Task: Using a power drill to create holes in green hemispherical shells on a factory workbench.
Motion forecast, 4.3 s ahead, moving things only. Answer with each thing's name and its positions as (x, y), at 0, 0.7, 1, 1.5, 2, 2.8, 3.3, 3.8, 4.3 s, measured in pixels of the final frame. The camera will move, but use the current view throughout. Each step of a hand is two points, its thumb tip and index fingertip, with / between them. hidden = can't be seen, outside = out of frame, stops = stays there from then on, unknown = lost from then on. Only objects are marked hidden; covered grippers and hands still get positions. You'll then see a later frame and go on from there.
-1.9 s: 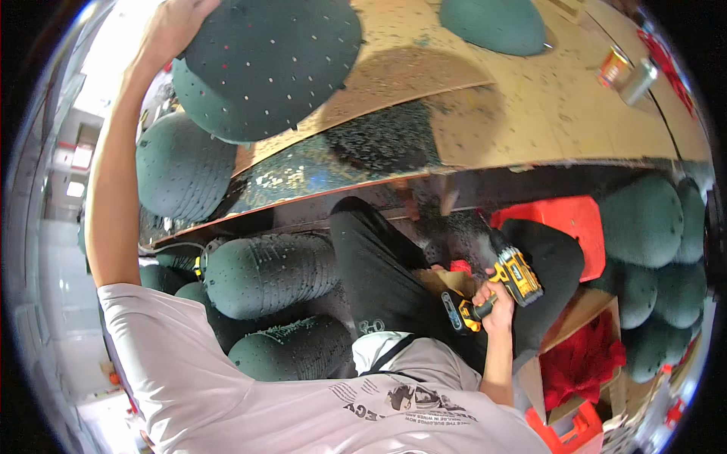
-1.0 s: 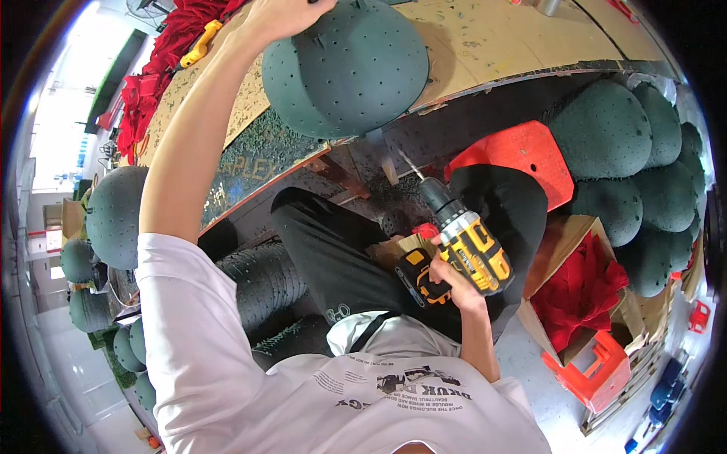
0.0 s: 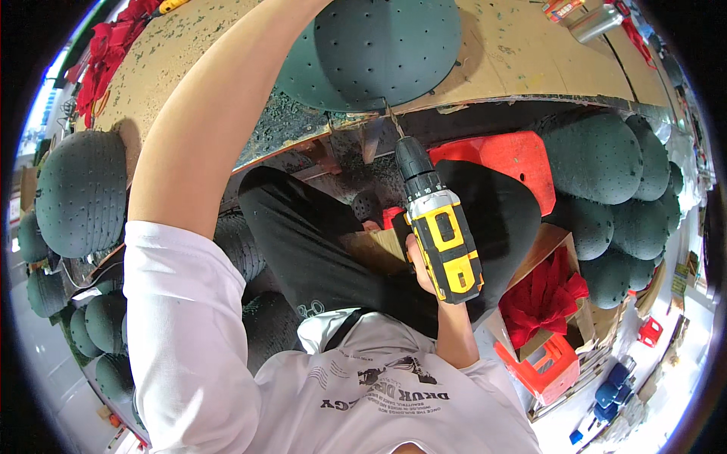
yellow and black cordless drill: (441, 236) (429, 242) (411, 195) (426, 212) (466, 255) (502, 202) (515, 193) (410, 104) (466, 117)
green perforated hemispherical shell: (369, 48) (370, 48) (371, 50) (373, 48) (371, 45) (368, 39) (364, 36) (371, 38) (372, 33)
right hand: (413, 240)/(412, 225) (419, 228)/(421, 222) (390, 202)/(410, 187) (392, 221)/(408, 202) (431, 257)/(434, 245) (461, 226)/(452, 212) (474, 227)/(474, 197) (422, 148)/(441, 127) (446, 176)/(471, 124)

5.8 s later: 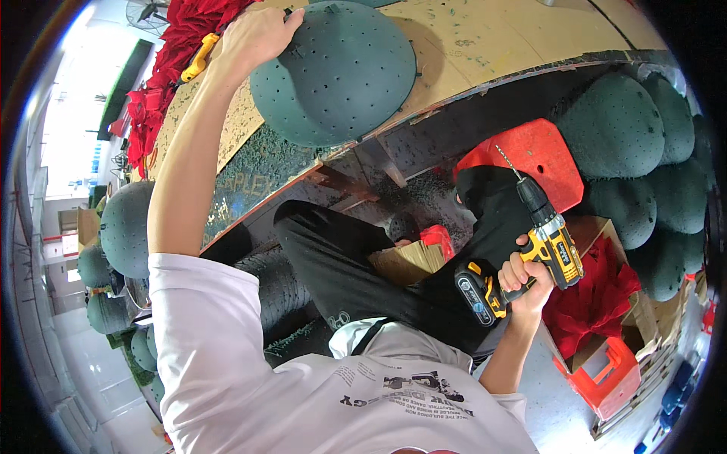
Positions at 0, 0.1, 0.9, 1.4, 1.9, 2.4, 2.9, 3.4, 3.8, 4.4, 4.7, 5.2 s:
yellow and black cordless drill: (549, 246) (550, 247) (544, 251) (445, 229) (448, 229) (424, 200) (463, 256) (485, 191) (483, 179) (442, 121) (461, 124) (561, 224)
left hand: (300, 7)/(288, 9) (297, 9)/(285, 11) (314, 5)/(295, 2) outside outside outside outside outside outside outside outside outside/(305, 2)
right hand: (530, 263)/(520, 238) (530, 264)/(520, 239) (521, 266)/(513, 242) (418, 242)/(419, 230) (419, 237)/(419, 227) (397, 225)/(414, 193) (433, 259)/(434, 247) (452, 224)/(441, 216) (447, 220)/(441, 201) (443, 181)/(439, 140) (444, 188)/(435, 153) (530, 237)/(527, 216)

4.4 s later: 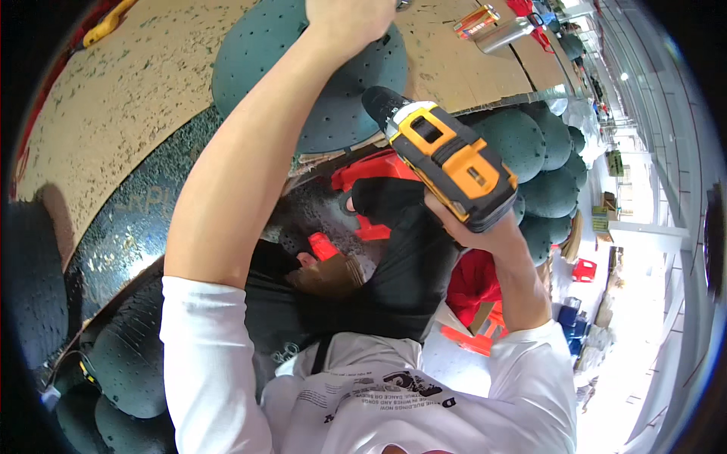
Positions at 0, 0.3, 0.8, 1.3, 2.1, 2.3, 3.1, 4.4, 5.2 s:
yellow and black cordless drill: (445, 159) (492, 177) (487, 230) (477, 237) (423, 255) (404, 251) (398, 252) (403, 255) (485, 201)
green perforated hemispherical shell: (314, 74) (318, 73) (329, 76) (339, 58) (320, 74) (323, 76) (322, 80) (325, 79) (319, 69)
left hand: outside outside outside outside outside outside stops
right hand: (436, 208)/(441, 175) (464, 219)/(468, 194) (465, 242)/(458, 225) (463, 248)/(453, 231) (398, 266)/(399, 254) (377, 263)/(383, 245) (374, 259)/(375, 240) (383, 257)/(385, 238) (443, 228)/(447, 214)

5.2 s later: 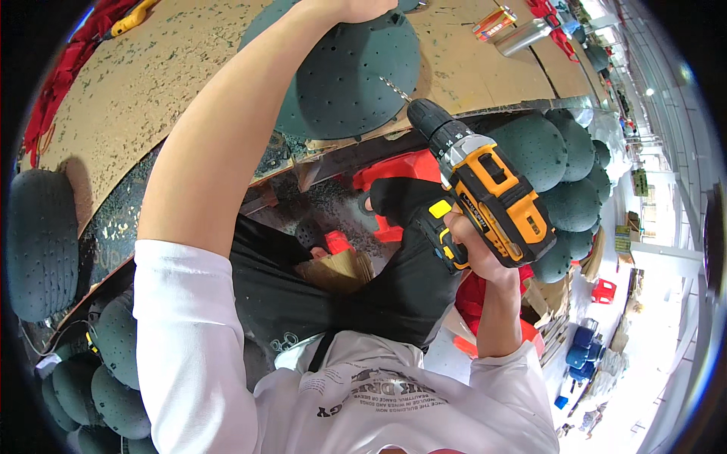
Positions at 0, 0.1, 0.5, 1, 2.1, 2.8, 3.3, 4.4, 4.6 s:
yellow and black cordless drill: (493, 196) (494, 196) (501, 189) (453, 141) (498, 232) (488, 236) stops
green perforated hemispherical shell: (334, 65) (337, 63) (334, 64) (336, 68) (348, 69) (356, 69) (353, 62) (335, 52) (356, 47)
left hand: outside outside (391, 1)/outside (399, 4)/outside outside (347, 141)/(354, 130) (342, 129)/(348, 127) outside outside
right hand: (448, 223)/(452, 207) (450, 222)/(453, 204) (460, 219)/(466, 193) (441, 189)/(449, 159) (479, 248)/(468, 229) (477, 256)/(463, 236) stops

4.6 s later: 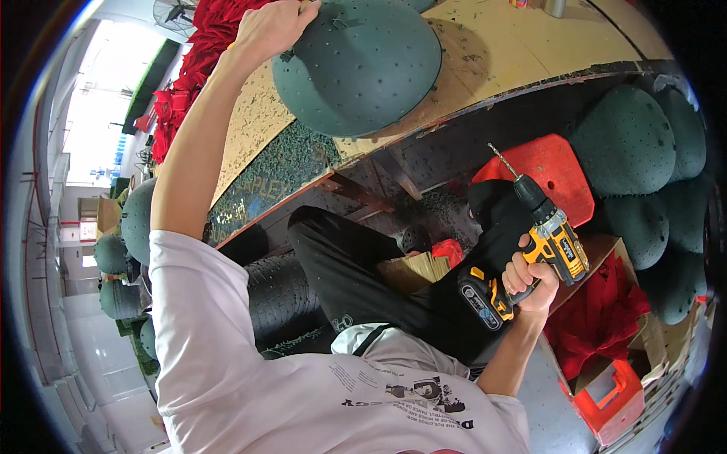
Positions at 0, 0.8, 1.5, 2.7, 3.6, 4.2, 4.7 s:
yellow and black cordless drill: (553, 244) (510, 254) (459, 234) (431, 213) (507, 185) (460, 162) (389, 110)
green perforated hemispherical shell: (357, 65) (355, 79) (356, 86) (356, 85) (347, 85) (342, 86) (341, 83)
left hand: (314, 2)/(295, 21) (329, 21)/(317, 15) (331, 20)/(325, 20) stops
right hand: (534, 266)/(522, 238) (471, 267)/(478, 248) (427, 249)/(427, 236) (409, 221)/(418, 206) (464, 222)/(466, 191) (443, 205)/(430, 170) (398, 152)/(395, 123)

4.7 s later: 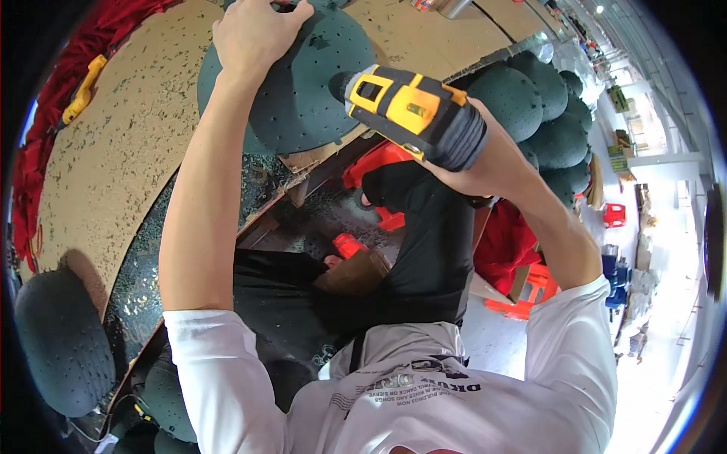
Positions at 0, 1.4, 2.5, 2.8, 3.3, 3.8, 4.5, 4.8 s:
yellow and black cordless drill: (411, 113) (480, 213) (394, 234) (407, 224) (394, 239) (376, 219) (477, 204) (469, 181)
green perforated hemispherical shell: (289, 82) (301, 74) (296, 83) (302, 77) (295, 84) (304, 91) (298, 81) (291, 81)
left hand: (306, 4)/(286, 5) outside outside/(286, 1) outside/(297, 4) outside/(290, 7) outside/(295, 1) outside/(303, 1) outside/(301, 1)
right hand: (423, 154)/(421, 127) (466, 231)/(450, 215) (371, 244)/(372, 223) (380, 241)/(379, 222) (376, 239)/(372, 216) (353, 235)/(365, 207) (438, 236)/(437, 217) (432, 218)/(429, 195)

